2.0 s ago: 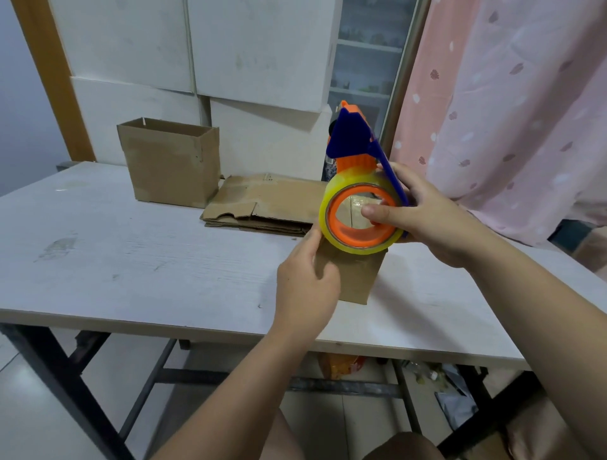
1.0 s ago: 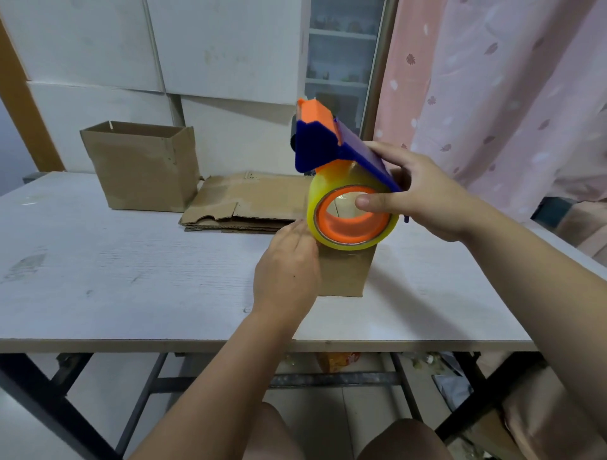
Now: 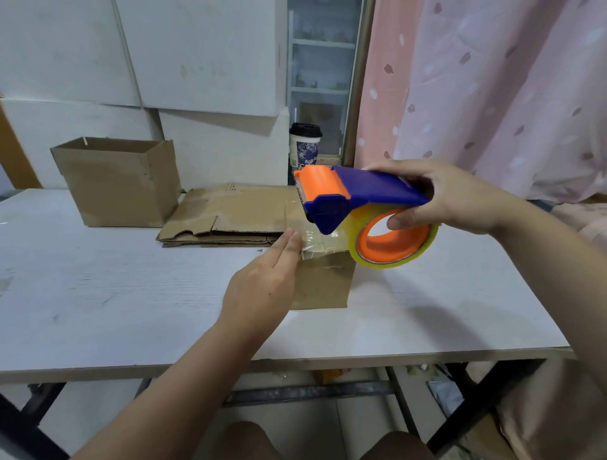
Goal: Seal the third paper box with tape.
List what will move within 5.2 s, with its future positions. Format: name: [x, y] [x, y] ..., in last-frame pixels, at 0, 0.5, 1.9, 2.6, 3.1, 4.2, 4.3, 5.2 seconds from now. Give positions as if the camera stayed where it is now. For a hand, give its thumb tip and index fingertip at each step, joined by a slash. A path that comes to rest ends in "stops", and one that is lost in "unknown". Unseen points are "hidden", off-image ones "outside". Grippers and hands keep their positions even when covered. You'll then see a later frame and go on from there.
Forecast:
orange and blue tape dispenser with yellow tape: [372, 211] [390, 214] [366, 245] [317, 256] [313, 255] [343, 272] [343, 271] [357, 268]
small taped brown cardboard box: [321, 261] [319, 255] [292, 262] [254, 256] stops
left hand: [281, 272]/[290, 232] [276, 277]/[289, 240] [295, 278]/[298, 205] [257, 271]/[259, 246] [267, 267]/[262, 249] [259, 263]/[257, 246] stops
right hand: [385, 222]/[362, 167] [408, 231]/[388, 178] [375, 254]/[360, 226] [328, 242]/[313, 207] [316, 256]/[313, 200] [348, 272]/[337, 226] [352, 272]/[337, 228] [346, 267]/[328, 235]

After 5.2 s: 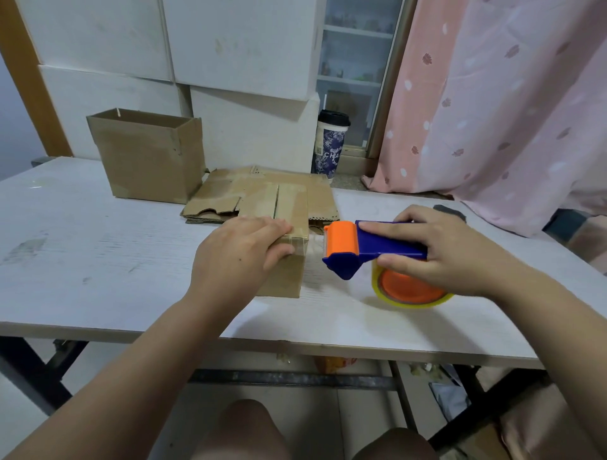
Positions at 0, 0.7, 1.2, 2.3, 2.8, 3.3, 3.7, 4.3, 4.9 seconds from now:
orange and blue tape dispenser with yellow tape: [389, 258] [391, 243] [388, 233] [377, 303] [399, 271] [391, 271] [397, 275] stops
small taped brown cardboard box: [275, 239] [275, 236] [277, 232] [276, 233] [279, 234] [278, 237] [283, 239] [286, 246] [278, 248]
left hand: [285, 245]/[282, 227] [313, 269]/[310, 228] [314, 250]/[309, 236] [303, 261]/[307, 275] [293, 272]/[278, 253] [265, 239]/[301, 198] [275, 242]/[271, 243] [261, 244]/[267, 244] [234, 245]/[253, 230]
right hand: [376, 257]/[359, 224] [339, 233]/[320, 216] [338, 225]/[324, 220] [363, 270]/[338, 293] [389, 235]/[380, 262] [382, 234]/[378, 255] [392, 216]/[392, 235] [319, 252]/[293, 226] [310, 255]/[295, 227]

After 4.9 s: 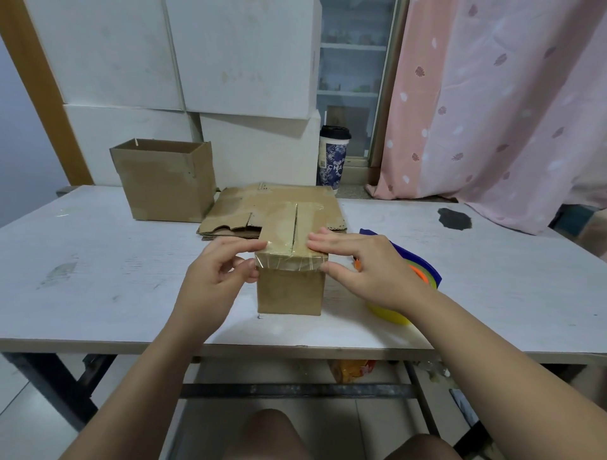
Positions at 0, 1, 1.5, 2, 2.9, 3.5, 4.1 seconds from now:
small taped brown cardboard box: [291, 258] [290, 260] [291, 262] [291, 261] [291, 260] [290, 259] [270, 228]
left hand: [251, 258]/[268, 243] [263, 268]/[265, 255] [278, 247]/[288, 237] [273, 253]/[279, 241] [260, 255]/[279, 238] [289, 263]/[282, 247] [247, 259]/[230, 246]
right hand: [321, 263]/[306, 238] [314, 267]/[307, 243] [310, 244]/[305, 248] [311, 260]/[310, 244] [314, 260]/[312, 244] [299, 266]/[304, 250] [262, 282]/[302, 207]

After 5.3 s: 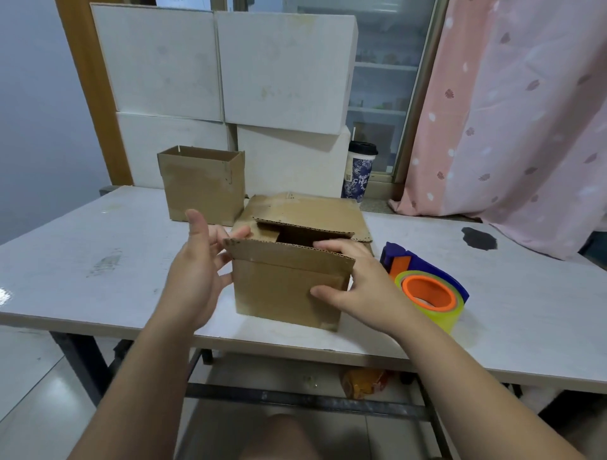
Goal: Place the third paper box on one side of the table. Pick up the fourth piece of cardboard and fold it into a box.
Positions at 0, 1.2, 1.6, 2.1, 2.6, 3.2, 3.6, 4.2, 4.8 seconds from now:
small taped brown cardboard box: [289, 277] [159, 217] [165, 193] stops
brown cardboard blank that folds into a box: [303, 211] [303, 211] [303, 211] [303, 211] [303, 211] [302, 207] [328, 177] [293, 168] [286, 247]
left hand: [197, 210]/[237, 243] [178, 247]/[118, 220] [188, 228]/[128, 200] [180, 221]/[171, 220] [266, 219]/[258, 242] [267, 238]/[268, 219] [246, 214]/[247, 215] [191, 196]/[192, 191] [232, 287]/[241, 236]
right hand: [310, 286]/[310, 243] [204, 262]/[223, 213] [203, 252]/[198, 237] [229, 243]/[221, 242] [326, 212]/[319, 211] [348, 221]/[357, 218] [382, 189]/[384, 182] [362, 233]/[368, 212] [381, 224]/[387, 207]

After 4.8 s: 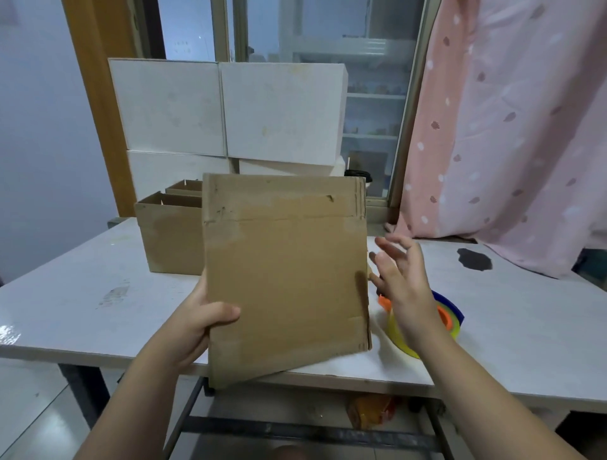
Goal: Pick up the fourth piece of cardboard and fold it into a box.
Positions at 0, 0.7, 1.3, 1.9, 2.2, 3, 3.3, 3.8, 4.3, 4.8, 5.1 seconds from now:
brown cardboard blank that folds into a box: [286, 275] [293, 270] [291, 275] [290, 278] [287, 220] [283, 225] [282, 267] [302, 279] [307, 277] stops
left hand: [236, 315]/[245, 265] [234, 210]/[249, 223] [236, 221]/[215, 185] [225, 220]/[245, 210] [227, 202]/[203, 170] [221, 269]/[217, 255] [198, 289]/[221, 275] [229, 301]/[244, 274] [258, 245]/[257, 238] [253, 255]/[268, 242] [257, 242]/[263, 237]
right hand: [373, 252]/[379, 236] [350, 222]/[338, 217] [345, 225]/[361, 183] [351, 208]/[339, 221] [350, 211]/[341, 205] [323, 248]/[361, 196] [301, 262]/[360, 205] [332, 303]/[361, 234] [345, 309]/[365, 231] [344, 286]/[366, 223] [344, 282]/[332, 257]

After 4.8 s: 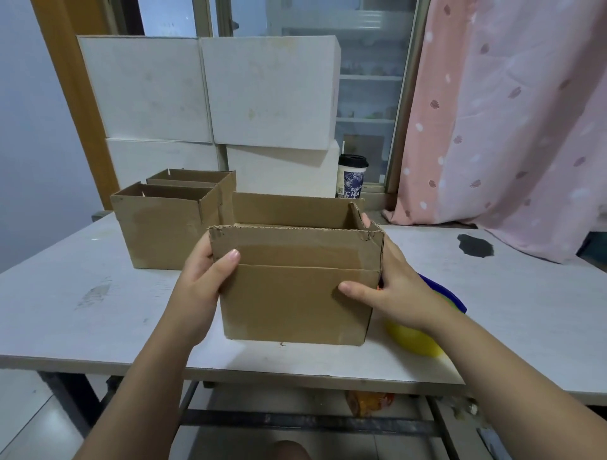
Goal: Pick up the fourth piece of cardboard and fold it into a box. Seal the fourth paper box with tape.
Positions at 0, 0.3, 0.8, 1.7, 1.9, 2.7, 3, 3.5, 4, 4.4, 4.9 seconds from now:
orange and blue tape dispenser with yellow tape: [422, 327] [422, 327] [422, 327] [422, 327] [441, 315] [448, 290] [459, 266] [456, 194] hidden [341, 191] [265, 185]
brown cardboard blank that folds into a box: [296, 273] [297, 273] [297, 277] [299, 281] [298, 281] [296, 281] [298, 280] [332, 285] stops
left hand: [236, 250]/[252, 235] [240, 236]/[247, 230] [243, 237]/[224, 214] [337, 248]/[319, 230] [338, 248]/[320, 230] [333, 246]/[320, 237] [331, 248]/[321, 235] [330, 218]/[339, 209] [315, 178]/[327, 200] [301, 204]/[305, 205] [246, 228]/[248, 226]
right hand: [338, 281]/[361, 212] [337, 277]/[325, 249] [352, 248]/[361, 196] [405, 252]/[397, 242] [398, 281]/[414, 266] [424, 299]/[415, 298] [419, 270]/[405, 273] [396, 215]/[398, 205] [362, 217]/[399, 150] [353, 217]/[363, 139] [312, 220]/[332, 145]

